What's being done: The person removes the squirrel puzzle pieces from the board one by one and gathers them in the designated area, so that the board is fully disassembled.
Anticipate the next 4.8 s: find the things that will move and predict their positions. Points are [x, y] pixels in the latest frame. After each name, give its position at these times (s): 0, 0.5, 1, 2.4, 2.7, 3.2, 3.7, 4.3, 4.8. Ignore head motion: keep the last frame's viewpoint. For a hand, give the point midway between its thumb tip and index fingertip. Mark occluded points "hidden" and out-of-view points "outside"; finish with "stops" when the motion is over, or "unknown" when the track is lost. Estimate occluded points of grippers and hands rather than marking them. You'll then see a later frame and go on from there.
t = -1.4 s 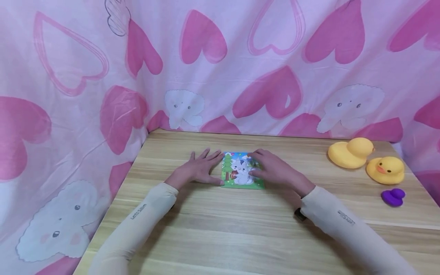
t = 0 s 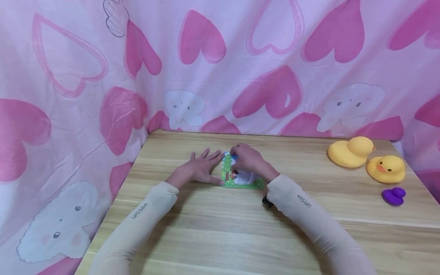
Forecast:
puzzle piece with treetop: [229, 159] [230, 159] [231, 158] [261, 157] [271, 160] [272, 162] stops
right hand: [231, 163] [232, 162] [232, 160] [264, 155] [274, 160] [276, 162] [265, 155] [245, 161] [243, 162]

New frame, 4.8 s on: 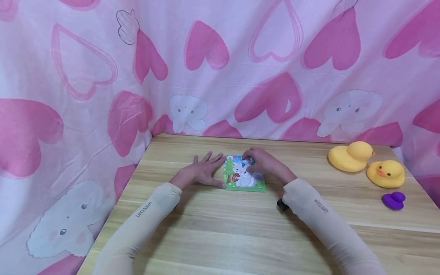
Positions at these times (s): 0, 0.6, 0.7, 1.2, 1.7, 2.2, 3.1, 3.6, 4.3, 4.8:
puzzle piece with blue sky: [243, 162] [243, 162] [243, 162] [244, 161] [247, 158] [267, 157] [288, 165] stops
right hand: [245, 165] [244, 165] [244, 164] [245, 164] [249, 159] [270, 158] [292, 166] [287, 162] [261, 161] [257, 166]

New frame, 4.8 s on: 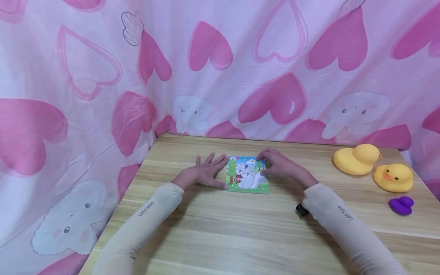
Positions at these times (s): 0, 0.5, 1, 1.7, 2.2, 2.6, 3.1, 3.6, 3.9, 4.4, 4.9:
puzzle piece with small trees: [260, 164] [260, 164] [261, 163] [261, 163] [261, 163] [274, 162] [299, 165] [306, 168] stops
right hand: [260, 168] [259, 168] [259, 166] [260, 166] [261, 165] [275, 164] [302, 166] [310, 171] [312, 171] [305, 165] [274, 162]

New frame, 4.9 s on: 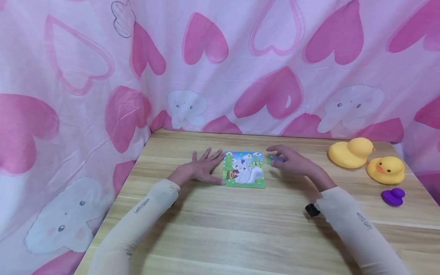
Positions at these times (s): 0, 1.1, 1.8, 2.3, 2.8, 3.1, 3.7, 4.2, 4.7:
puzzle piece with tree and squirrel cheek: [232, 169] [232, 169] [232, 167] [232, 167] [233, 166] [233, 167] [238, 164] [262, 171] [275, 175]
right hand: [270, 157] [233, 168] [231, 169] [232, 169] [231, 170] [231, 169] [238, 166] [262, 172] [276, 178]

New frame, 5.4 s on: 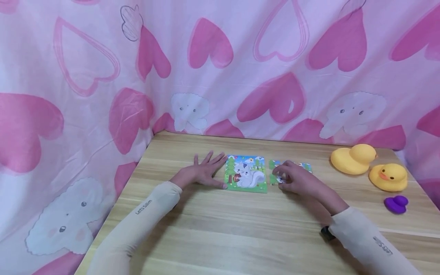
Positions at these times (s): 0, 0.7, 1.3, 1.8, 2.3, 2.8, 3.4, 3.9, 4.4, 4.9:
puzzle piece with white squirrel face: [246, 173] [246, 173] [246, 173] [246, 173] [245, 173] [246, 173] [246, 173] [247, 173] [261, 170] [286, 176]
right hand: [277, 181] [247, 174] [245, 173] [245, 170] [245, 171] [246, 172] [246, 171] [247, 172] [263, 169] [292, 175]

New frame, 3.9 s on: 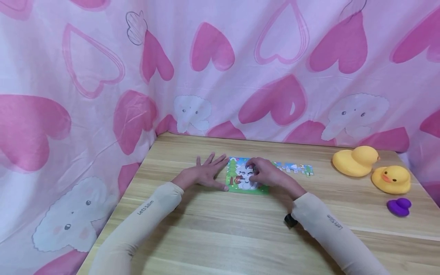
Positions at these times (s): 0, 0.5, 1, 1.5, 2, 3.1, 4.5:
puzzle piece with white squirrel face: [248, 174] [262, 171] [288, 178] [296, 184] [294, 184] hidden hidden
right hand: [248, 173] [265, 170] [293, 176] [298, 184] [296, 183] [258, 179] [256, 178]

